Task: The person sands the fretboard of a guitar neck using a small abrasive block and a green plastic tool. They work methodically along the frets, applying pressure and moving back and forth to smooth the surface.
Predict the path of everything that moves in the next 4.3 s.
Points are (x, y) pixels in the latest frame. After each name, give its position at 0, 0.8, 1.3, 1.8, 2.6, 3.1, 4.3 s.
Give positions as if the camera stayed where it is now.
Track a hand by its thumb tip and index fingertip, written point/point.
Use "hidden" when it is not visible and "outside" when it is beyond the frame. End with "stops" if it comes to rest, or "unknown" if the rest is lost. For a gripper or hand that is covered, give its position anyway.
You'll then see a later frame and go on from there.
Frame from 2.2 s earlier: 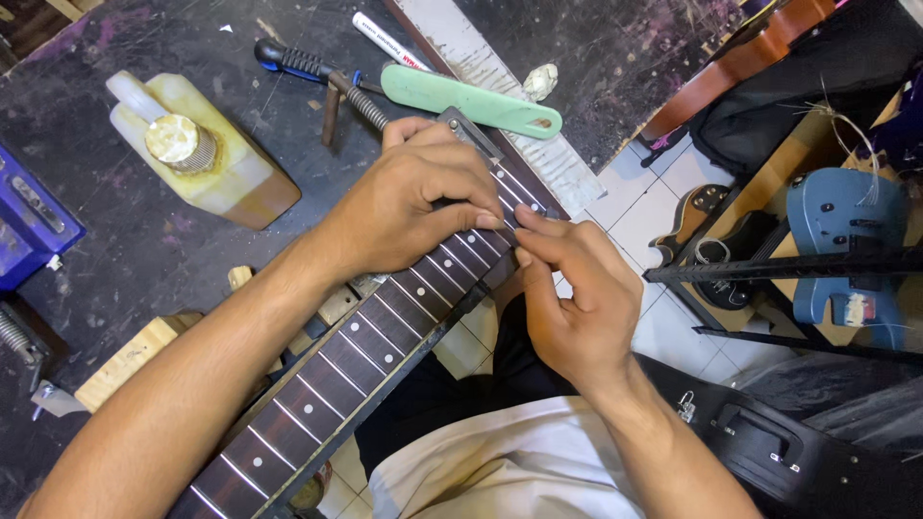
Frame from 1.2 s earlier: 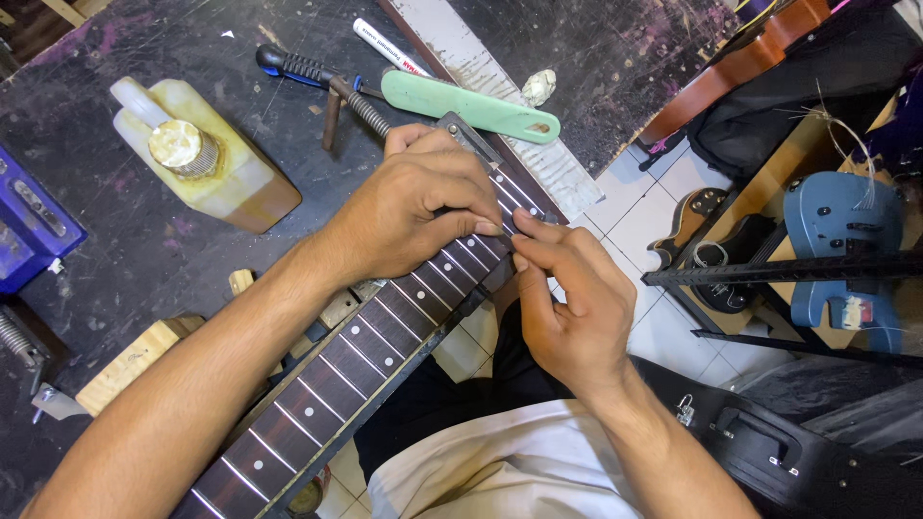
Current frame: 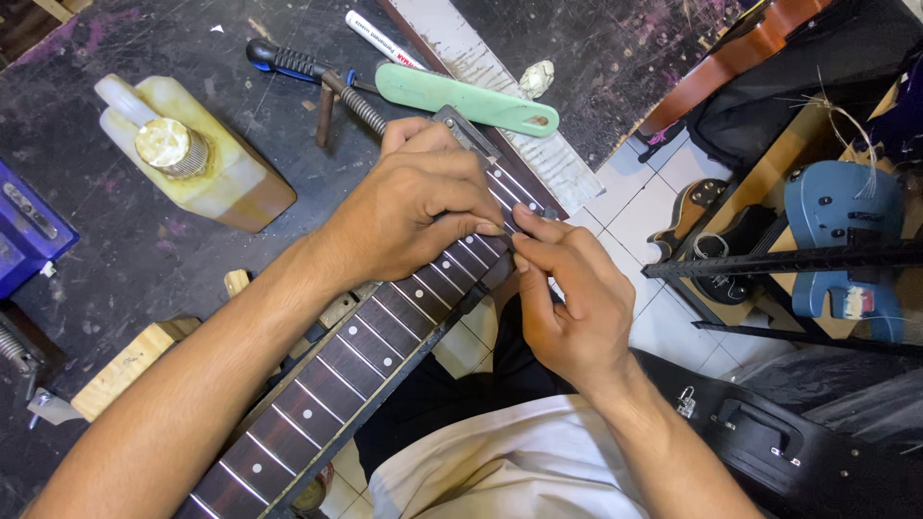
thin gray metal blade: (505, 234) (507, 232) (504, 235) (505, 232) (498, 237) (500, 233) (590, 166)
green plastic brush: (467, 99) (467, 99) (467, 99) (467, 99) (467, 99) (467, 99) (559, 136)
left hand: (504, 229)/(500, 229) (503, 228)/(499, 228) (501, 233)/(496, 233) (499, 224)/(497, 228) (496, 233)/(488, 237) (496, 225)/(493, 227) (561, 147)/(555, 153)
right hand: (525, 248)/(511, 242) (526, 247)/(515, 241) (528, 255)/(516, 249) (530, 251)/(517, 243) (525, 258)/(508, 251) (519, 246)/(511, 241) (574, 144)/(561, 119)

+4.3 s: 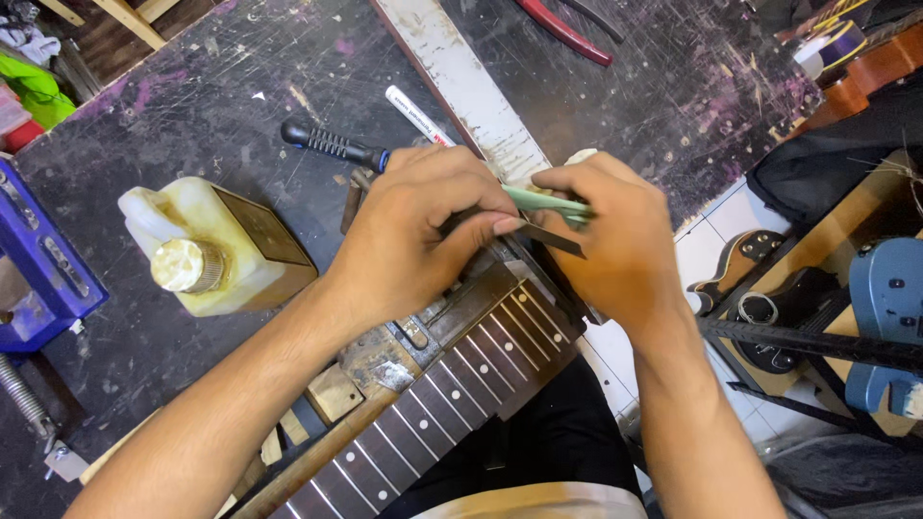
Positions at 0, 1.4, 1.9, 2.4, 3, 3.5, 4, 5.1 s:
thin gray metal blade: (542, 235) (481, 136) (481, 139) (484, 154) (478, 148) (460, 127) (455, 129) (461, 257)
green plastic brush: (531, 200) (507, 295) (500, 301) (477, 263) (490, 268) (502, 282) (491, 162) (473, 175)
left hand: (517, 218)/(514, 222) (438, 140)/(444, 158) (442, 144)/(446, 156) (449, 158)/(450, 167) (443, 150)/(447, 150) (423, 135)/(425, 133) (418, 137)/(420, 141) (439, 238)/(443, 236)
right hand: (544, 207)/(533, 185) (532, 350)/(511, 273) (533, 343)/(501, 285) (504, 301)/(471, 244) (527, 290)/(488, 260) (538, 303)/(499, 271) (507, 207)/(499, 153) (479, 273)/(471, 248)

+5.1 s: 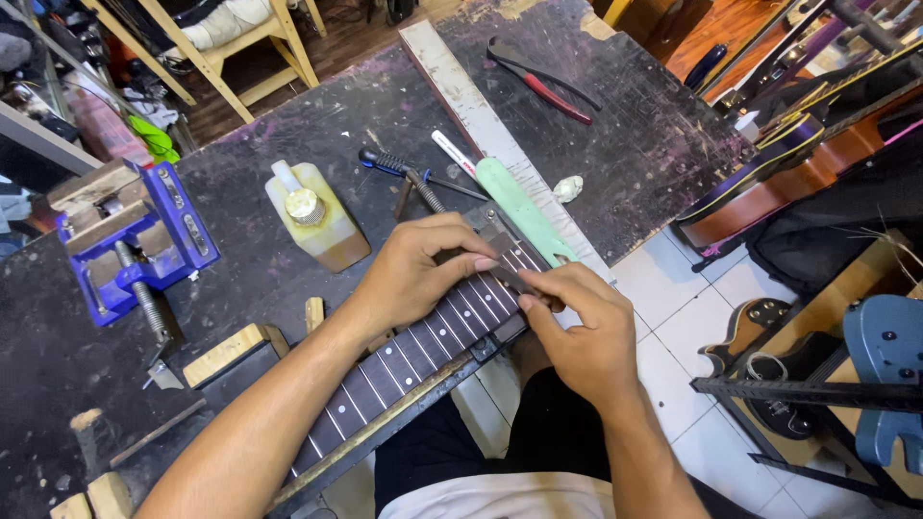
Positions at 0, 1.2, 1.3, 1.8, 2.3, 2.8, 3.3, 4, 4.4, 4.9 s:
thin gray metal blade: (511, 278) (493, 286) (493, 287) (494, 286) (490, 285) (489, 287) (494, 284) (492, 283) (496, 278) (503, 295)
left hand: (494, 259)/(497, 258) (483, 266)/(482, 273) (482, 267)/(483, 273) (483, 264)/(484, 273) (480, 266)/(482, 273) (480, 270)/(481, 274) (486, 265)/(487, 268) (482, 263)/(484, 270) (488, 261)/(492, 265) (501, 279)/(500, 276)
right hand: (524, 295)/(519, 271) (510, 303)/(506, 290) (510, 304)/(506, 291) (510, 304)/(506, 289) (511, 301)/(497, 295) (508, 302)/(497, 296) (517, 300)/(508, 293) (511, 298)/(502, 291) (514, 292)/(504, 290) (523, 309)/(513, 301)

